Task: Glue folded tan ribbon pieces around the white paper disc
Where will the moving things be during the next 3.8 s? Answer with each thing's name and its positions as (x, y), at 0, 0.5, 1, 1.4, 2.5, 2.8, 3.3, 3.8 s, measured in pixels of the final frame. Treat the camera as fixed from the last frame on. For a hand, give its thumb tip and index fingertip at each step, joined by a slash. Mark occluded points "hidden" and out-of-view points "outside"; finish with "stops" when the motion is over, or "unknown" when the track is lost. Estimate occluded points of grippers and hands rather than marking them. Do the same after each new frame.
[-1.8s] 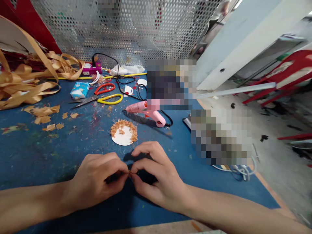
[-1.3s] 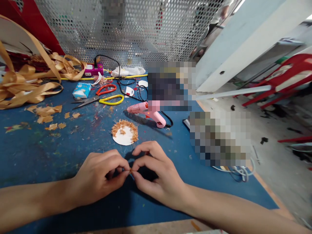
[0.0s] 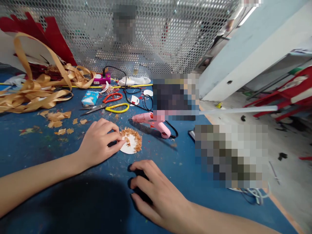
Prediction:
pink hot glue gun: (153, 120) (153, 120) (153, 120) (153, 120) (167, 114) (181, 143) (160, 168) (160, 169)
small tan ribbon piece: (83, 122) hidden hidden hidden (127, 177) stops
left hand: (124, 139)/(119, 143) (84, 120)/(82, 121) (83, 121)/(82, 125) (86, 122)/(84, 125) (120, 179)/(120, 179) (112, 195)/(120, 187) (116, 193)/(124, 180) (115, 195)/(124, 180)
right hand: (136, 191)/(131, 191) (138, 193)/(131, 195) (137, 193)/(131, 193) (136, 193)/(131, 193) (168, 125)/(168, 123) (161, 149)/(179, 154) (158, 154)/(164, 161) (162, 154)/(164, 162)

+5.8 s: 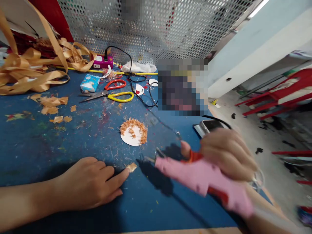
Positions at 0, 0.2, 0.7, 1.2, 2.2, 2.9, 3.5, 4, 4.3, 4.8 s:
pink hot glue gun: hidden (197, 115) (170, 115) (170, 116) (174, 119) stops
small tan ribbon piece: (132, 167) (131, 168) (132, 168) (134, 166) hidden (134, 159) (129, 175) (132, 171) (131, 175) (129, 176)
left hand: (121, 186)/(130, 170) (119, 188)/(126, 178) (120, 187)/(127, 174) (124, 187)/(135, 170) (122, 169)/(128, 167) (122, 164)/(130, 158) (124, 171)/(125, 168) (127, 170)/(123, 163) (125, 173)/(127, 167) (122, 172)/(127, 170)

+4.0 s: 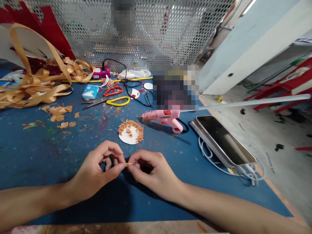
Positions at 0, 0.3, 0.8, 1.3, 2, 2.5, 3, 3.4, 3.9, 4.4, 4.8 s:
small tan ribbon piece: (128, 164) (128, 168) (126, 169) (127, 170) (126, 170) (127, 167) (126, 169) (126, 168) (126, 168) (126, 167) (133, 145)
left hand: (123, 163)/(120, 158) (123, 167)/(123, 160) (120, 166)/(124, 163) (120, 167)/(123, 162) (120, 168)/(122, 165) (120, 164)/(120, 161) (120, 165)/(120, 161) (120, 165)/(123, 162) (119, 166)/(122, 165) (125, 161)/(122, 152) (115, 155)/(119, 155)
right hand: (128, 167)/(129, 171) (129, 171)/(130, 175) (131, 172)/(131, 175) (132, 171)/(133, 176) (131, 172)/(130, 177) (132, 169)/(135, 160) (130, 170)/(132, 165) (130, 171)/(133, 166) (130, 171)/(134, 167) (131, 168)/(129, 170) (137, 146)/(136, 149)

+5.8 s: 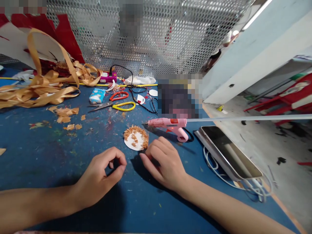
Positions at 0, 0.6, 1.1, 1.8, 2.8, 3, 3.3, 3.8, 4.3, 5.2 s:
pink hot glue gun: (170, 124) (170, 124) (170, 124) (192, 120) (185, 173) (188, 171) (184, 177) (184, 180) (199, 188) (197, 161)
small tan ribbon piece: (83, 118) (82, 118) (100, 137) (140, 182) (140, 182) (140, 179) (141, 181) (140, 183) (130, 183) (130, 183)
left hand: (123, 163)/(125, 168) (84, 117)/(83, 116) (93, 122)/(90, 124) (131, 185)/(137, 185) (128, 192)/(137, 185) (129, 180)/(131, 180) (135, 179)/(136, 178) (132, 176)/(131, 184) (132, 173)/(133, 179) (119, 140)/(114, 140)
right hand: (142, 153)/(147, 162) (131, 174)/(137, 177) (140, 168)/(149, 175) (183, 130)/(187, 136) (172, 155)/(181, 165) (172, 155)/(184, 165) (170, 159)/(181, 169) (170, 159)/(182, 170) (170, 161)/(184, 171) (169, 152)/(185, 159)

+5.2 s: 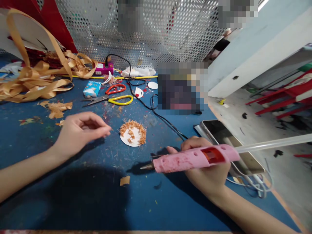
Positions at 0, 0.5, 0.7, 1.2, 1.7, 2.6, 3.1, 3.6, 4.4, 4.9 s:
pink hot glue gun: (195, 159) (197, 147) (196, 144) (193, 141) (191, 144) (188, 145) (187, 146) (185, 146) (186, 147) (166, 173)
left hand: (112, 136)/(107, 137) (89, 111)/(94, 111) (93, 114)/(93, 116) (89, 214)/(120, 175) (97, 193)/(120, 164) (101, 180)/(115, 173) (97, 201)/(120, 175) (78, 203)/(108, 172) (110, 150)/(94, 150) (108, 202)/(117, 187)
right hand: (166, 149)/(182, 156) (170, 141)/(185, 147) (170, 140)/(184, 145) (170, 139)/(183, 143) (169, 140)/(181, 145) (168, 142)/(179, 146) (168, 144)/(178, 146) (168, 145)/(178, 146) (172, 145)/(180, 147) (158, 159)/(168, 169)

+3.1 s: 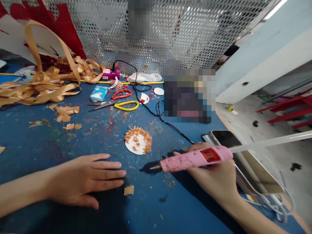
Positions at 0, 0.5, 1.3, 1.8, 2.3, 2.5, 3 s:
pink hot glue gun: (196, 159) (192, 158) (191, 156) (175, 184) (173, 188) stops
left hand: (100, 211)/(125, 184) (81, 211)/(113, 181) (117, 159)/(100, 156) (112, 213)/(122, 197) (112, 210)/(124, 195) stops
right hand: (175, 155)/(187, 158) (175, 155)/(186, 158) (180, 156)/(188, 159) (165, 170)/(176, 183) (163, 169)/(173, 185) (163, 170)/(171, 185) (166, 170)/(172, 184)

